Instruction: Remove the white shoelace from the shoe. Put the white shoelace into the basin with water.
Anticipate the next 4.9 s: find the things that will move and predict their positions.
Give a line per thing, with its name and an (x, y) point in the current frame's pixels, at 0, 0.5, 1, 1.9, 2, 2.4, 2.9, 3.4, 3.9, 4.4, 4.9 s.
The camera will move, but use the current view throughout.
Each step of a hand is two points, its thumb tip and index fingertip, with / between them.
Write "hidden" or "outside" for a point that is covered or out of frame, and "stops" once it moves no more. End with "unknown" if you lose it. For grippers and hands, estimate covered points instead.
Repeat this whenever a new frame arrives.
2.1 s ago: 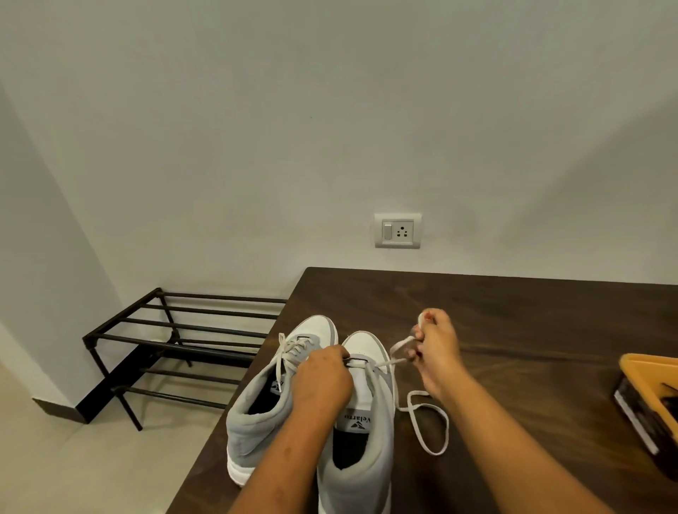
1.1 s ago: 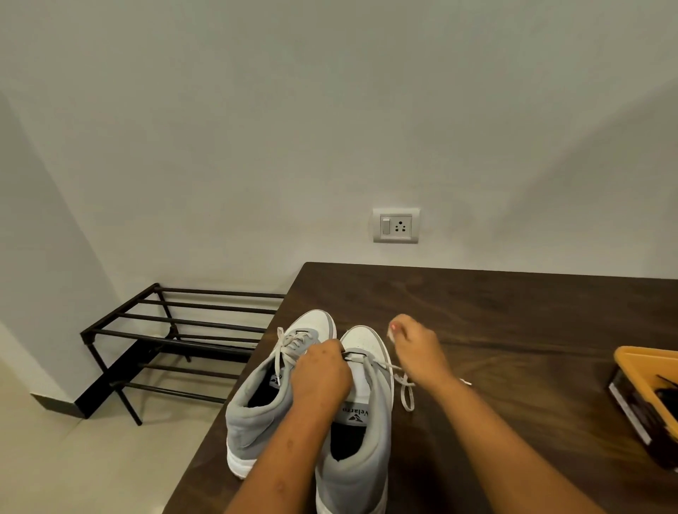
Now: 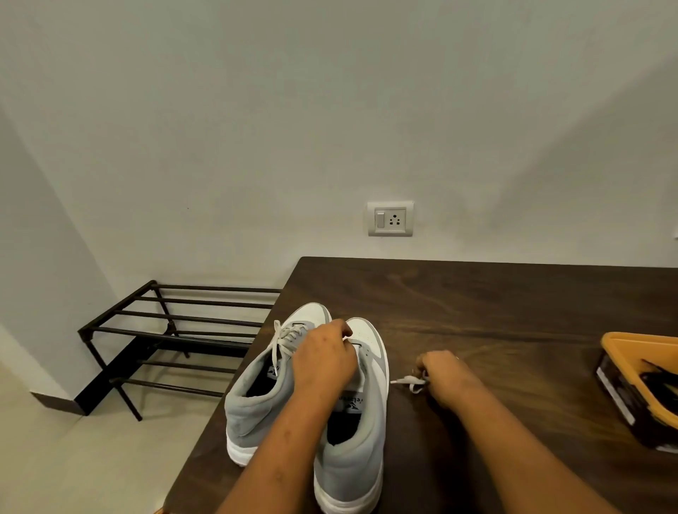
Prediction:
grey and white sneaker (right foot): (354, 415) (344, 419) (344, 419) (344, 419) (344, 419) (345, 429) (409, 413) (473, 417) stops
grey and white sneaker (left foot): (267, 382) (267, 382) (267, 382) (267, 382) (267, 382) (267, 383) (322, 397) (396, 422) stops
white shoelace: (411, 383) (311, 309) (21, 513) outside outside hidden hidden hidden hidden hidden hidden
white shoelace: (285, 337) (285, 337) (285, 337) (285, 337) (285, 337) (285, 337) (320, 356) (397, 372) (386, 373) (387, 364) (406, 331)
left hand: (342, 332)/(347, 321) (332, 336)/(326, 291) outside/(73, 493) (93, 509)/(110, 493) (105, 454)/(121, 431) (293, 380)/(291, 360) (348, 397)/(345, 359) (404, 391)/(408, 364) (379, 379)/(387, 365) (392, 372)/(389, 359) (395, 367)/(394, 362)
right hand: (434, 381)/(419, 376) (307, 313)/(307, 308) (78, 489)/(80, 492) (90, 512)/(85, 513) (94, 458)/(77, 460) (345, 397)/(330, 351) (416, 358)/(400, 349) (469, 359)/(452, 343) (388, 390)/(384, 358) (390, 348)/(388, 358) (448, 250)/(433, 254)

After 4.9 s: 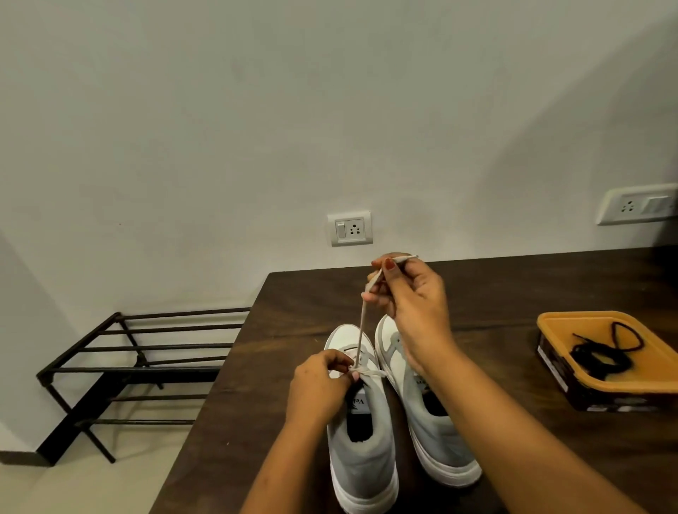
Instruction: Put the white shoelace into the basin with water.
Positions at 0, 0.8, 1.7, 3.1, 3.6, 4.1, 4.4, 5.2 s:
grey and white sneaker (left foot): (360, 419) (359, 425) (357, 427) (342, 422) stops
white shoelace: (361, 334) (358, 355) (347, 369) (342, 369) (342, 372) (346, 364) (334, 362) (338, 357)
left hand: (357, 369)/(355, 364) (344, 353)/(362, 369) (340, 367)/(342, 361) (250, 365)/(259, 356) (338, 373)/(335, 351) (333, 369)/(345, 357) (319, 365)/(324, 354) (323, 347)/(322, 324)
right hand: (385, 257)/(372, 261) (368, 329)/(357, 332) (354, 367)/(346, 371) (395, 308)/(379, 284) (343, 388)/(343, 370) (353, 368)/(351, 368) (356, 372)/(349, 370) (354, 367)/(336, 359)

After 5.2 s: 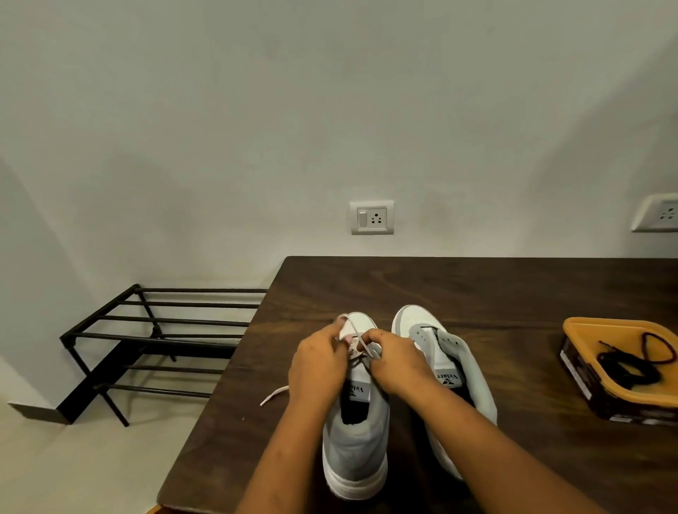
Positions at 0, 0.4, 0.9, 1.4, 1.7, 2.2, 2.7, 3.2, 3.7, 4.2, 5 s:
white shoelace: (355, 344) (320, 366) (351, 346) (335, 353) (340, 348) (369, 348) (353, 349) (329, 343) (344, 345) (316, 341) (317, 356)
left hand: (343, 333)/(343, 310) (290, 358)/(273, 338) (345, 357)/(341, 348) (329, 351)/(330, 348) (330, 350)/(327, 345) (334, 345)/(344, 331) (346, 339)/(349, 334) (300, 328)/(324, 340) (349, 342)/(333, 354) (258, 308)/(263, 305) (284, 336)/(286, 338)
right hand: (373, 355)/(354, 346) (377, 358)/(349, 348) (364, 329)/(367, 337) (345, 355)/(336, 347) (354, 326)/(347, 334) (397, 319)/(383, 310) (352, 358)/(352, 348) (359, 349)/(362, 362) (352, 347)/(360, 350) (360, 347)/(350, 344) (358, 347)/(344, 337)

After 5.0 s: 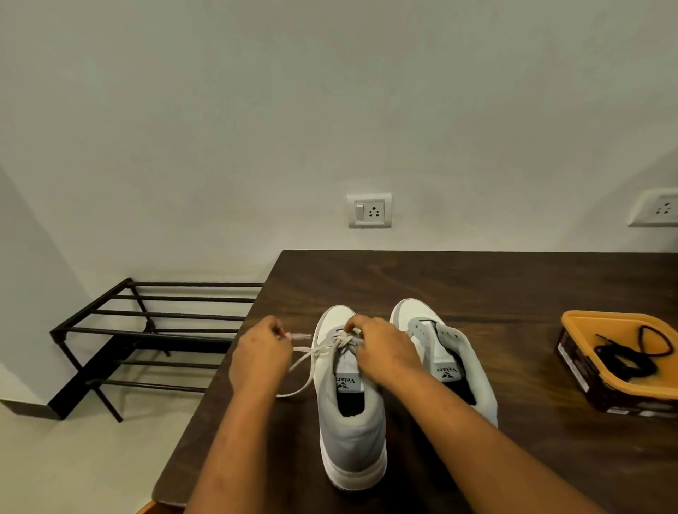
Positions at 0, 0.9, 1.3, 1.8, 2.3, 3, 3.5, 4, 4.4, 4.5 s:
white shoelace: (316, 350) (354, 333) (359, 326) (356, 342) (366, 348) (335, 340) (342, 336) (346, 340) (347, 336) (333, 331)
left hand: (283, 330)/(284, 332) (328, 347)/(333, 339) (327, 347)/(335, 336) (335, 345)/(345, 328) (348, 338)/(350, 331) (315, 336)/(327, 333) (338, 328)/(348, 332) (347, 344)/(346, 330) (332, 321)/(337, 321) (300, 308)/(307, 303)
right hand: (358, 341)/(343, 331) (391, 297)/(374, 301) (387, 277)/(367, 268) (376, 334)/(370, 331) (380, 338)/(370, 336) (355, 352)/(350, 338) (356, 342)/(351, 332) (358, 343)/(353, 335) stops

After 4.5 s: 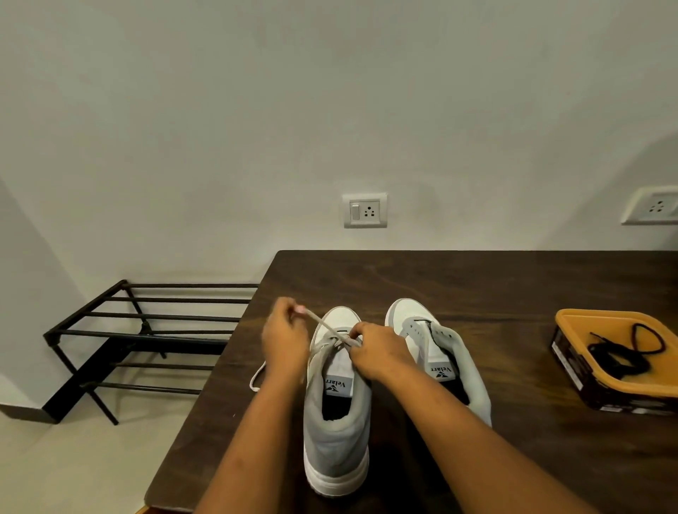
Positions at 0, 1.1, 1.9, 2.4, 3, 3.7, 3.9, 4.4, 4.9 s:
white shoelace: (326, 332) (331, 344) (341, 331) (333, 340) (348, 337) (359, 337) (358, 340) (346, 338) (350, 336)
left hand: (293, 309)/(300, 304) (325, 353)/(326, 339) (318, 338)/(321, 339) (321, 338)/(322, 337) (321, 340)/(321, 337) (322, 339)/(322, 339) (325, 339)/(333, 321) (341, 339)/(339, 330) (341, 340)/(348, 341)
right hand: (351, 343)/(346, 339) (347, 343)/(336, 338) (351, 317)/(357, 324) (335, 339)/(340, 334) (382, 286)/(373, 293) (373, 285)/(365, 295) (380, 298)/(366, 307) (344, 343)/(349, 338) (351, 345)/(342, 333)

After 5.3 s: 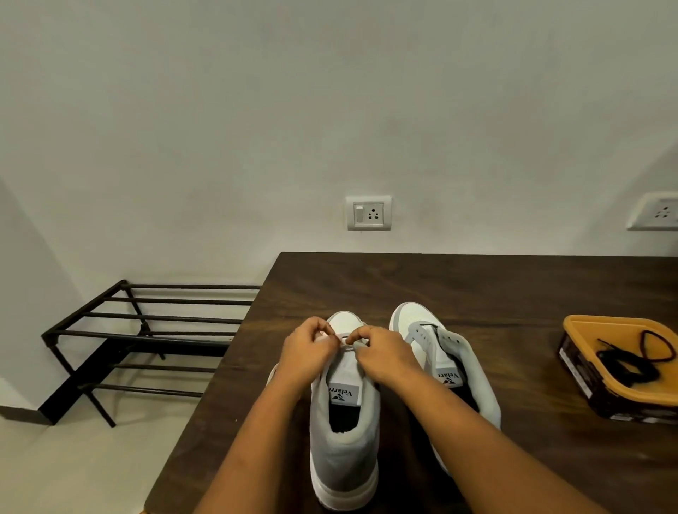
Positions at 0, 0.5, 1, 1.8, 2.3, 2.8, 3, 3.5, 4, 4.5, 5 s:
white shoelace: (339, 339) (308, 340) (346, 346) (300, 375) (347, 341) (337, 341) (334, 343) (352, 344) (333, 345) (353, 338) (339, 343)
left hand: (335, 336)/(340, 340) (265, 319)/(272, 312) (343, 338)/(343, 336) (268, 356)/(269, 352) (332, 353)/(339, 335) (327, 348)/(334, 336) (326, 347)/(332, 334) (326, 344)/(330, 335) (324, 346)/(330, 338) stops
right hand: (360, 348)/(342, 341) (362, 347)/(344, 342) (356, 346)/(346, 339) (357, 350)/(336, 334) (355, 342)/(368, 345) (352, 334)/(344, 326) (338, 345)/(334, 345) (376, 301)/(365, 307) (349, 343)/(339, 345) (384, 288)/(374, 286) (356, 337)/(347, 337)

